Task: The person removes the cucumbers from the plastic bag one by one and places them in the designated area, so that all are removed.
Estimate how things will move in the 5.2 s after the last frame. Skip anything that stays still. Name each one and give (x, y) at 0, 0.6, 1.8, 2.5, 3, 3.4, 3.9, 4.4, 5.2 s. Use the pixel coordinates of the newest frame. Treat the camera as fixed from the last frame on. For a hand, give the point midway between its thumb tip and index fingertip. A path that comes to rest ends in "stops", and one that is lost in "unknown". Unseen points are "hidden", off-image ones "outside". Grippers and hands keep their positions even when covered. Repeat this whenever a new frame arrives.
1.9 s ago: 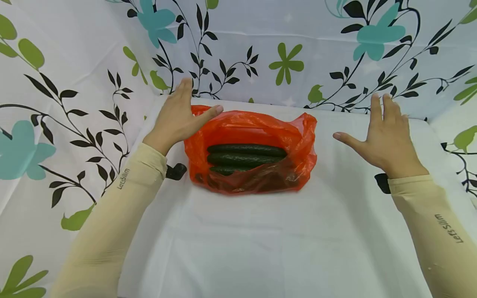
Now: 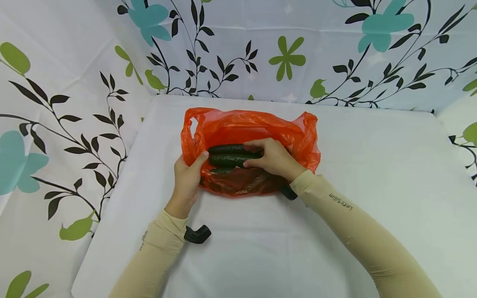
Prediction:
green cucumber: (244, 161) (245, 160) (247, 162) (247, 162) (248, 153) (249, 131) (287, 102) (345, 85) (403, 96)
left hand: (202, 149) (199, 151) (200, 154) (198, 155) (192, 151) (195, 153) (196, 155) (196, 157) (197, 160)
right hand: (239, 154) (239, 157) (243, 161) (243, 161) (246, 152) (251, 133) (281, 106) (342, 84) (392, 104)

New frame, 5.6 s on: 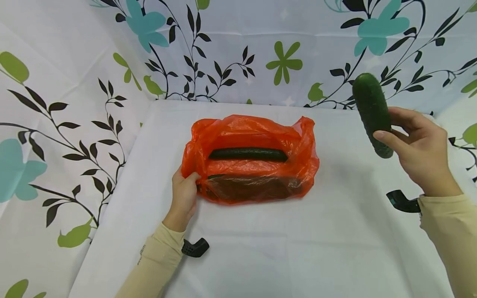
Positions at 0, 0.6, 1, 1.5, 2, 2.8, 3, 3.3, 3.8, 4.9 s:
green cucumber: (376, 118) (377, 139) (379, 147) (376, 150) (371, 151) stops
right hand: (375, 121) (367, 140) (362, 148) (360, 150) (357, 152) (347, 148) (344, 142) (328, 130) (274, 131) (230, 144)

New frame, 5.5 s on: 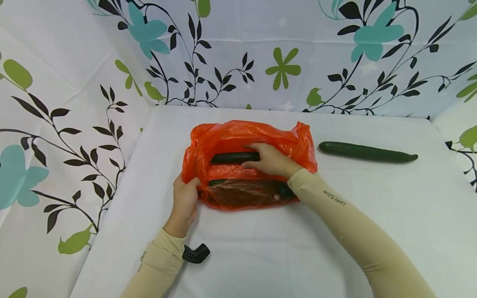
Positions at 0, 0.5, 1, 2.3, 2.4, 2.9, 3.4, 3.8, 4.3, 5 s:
green cucumber: (249, 157) (249, 158) (247, 161) (246, 152) (248, 147) (287, 100) (347, 82) (377, 89) (372, 125) (374, 149)
right hand: (239, 154) (243, 158) (244, 159) (245, 155) (247, 150) (278, 120) (332, 98) (357, 105) (369, 130) (369, 150)

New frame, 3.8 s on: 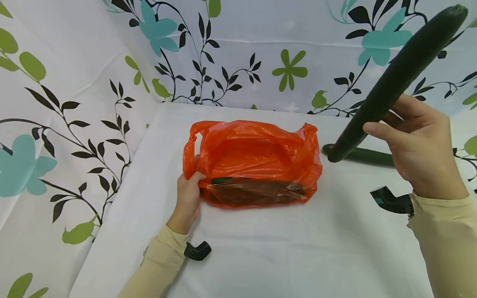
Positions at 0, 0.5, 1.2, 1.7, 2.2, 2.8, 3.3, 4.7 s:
green cucumber: (386, 93) (378, 129) (379, 153) (373, 166) (371, 170) stops
right hand: (365, 108) (375, 134) (374, 154) (367, 166) (368, 171) (367, 172) (366, 171) (311, 158)

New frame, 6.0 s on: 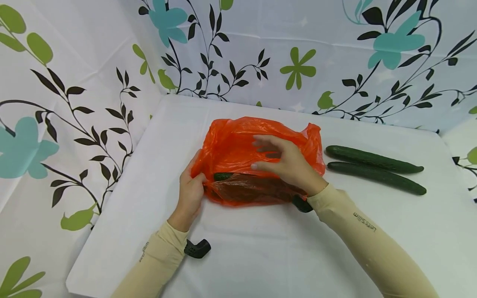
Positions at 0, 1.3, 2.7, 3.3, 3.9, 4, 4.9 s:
green cucumber: (253, 182) (253, 180) (255, 180) (255, 175) (263, 171) (264, 171) (273, 149)
right hand: (249, 152) (248, 172) (248, 180) (252, 175) (259, 172) (260, 171) (271, 152)

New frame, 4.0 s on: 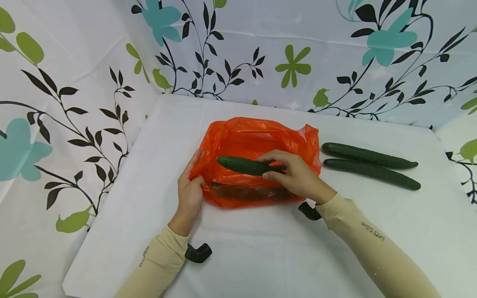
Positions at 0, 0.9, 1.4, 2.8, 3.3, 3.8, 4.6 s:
green cucumber: (260, 169) (268, 147) (298, 131) (390, 130) (387, 159) (385, 170) (378, 180)
right hand: (256, 169) (267, 150) (291, 136) (380, 134) (385, 159) (375, 170) (367, 182)

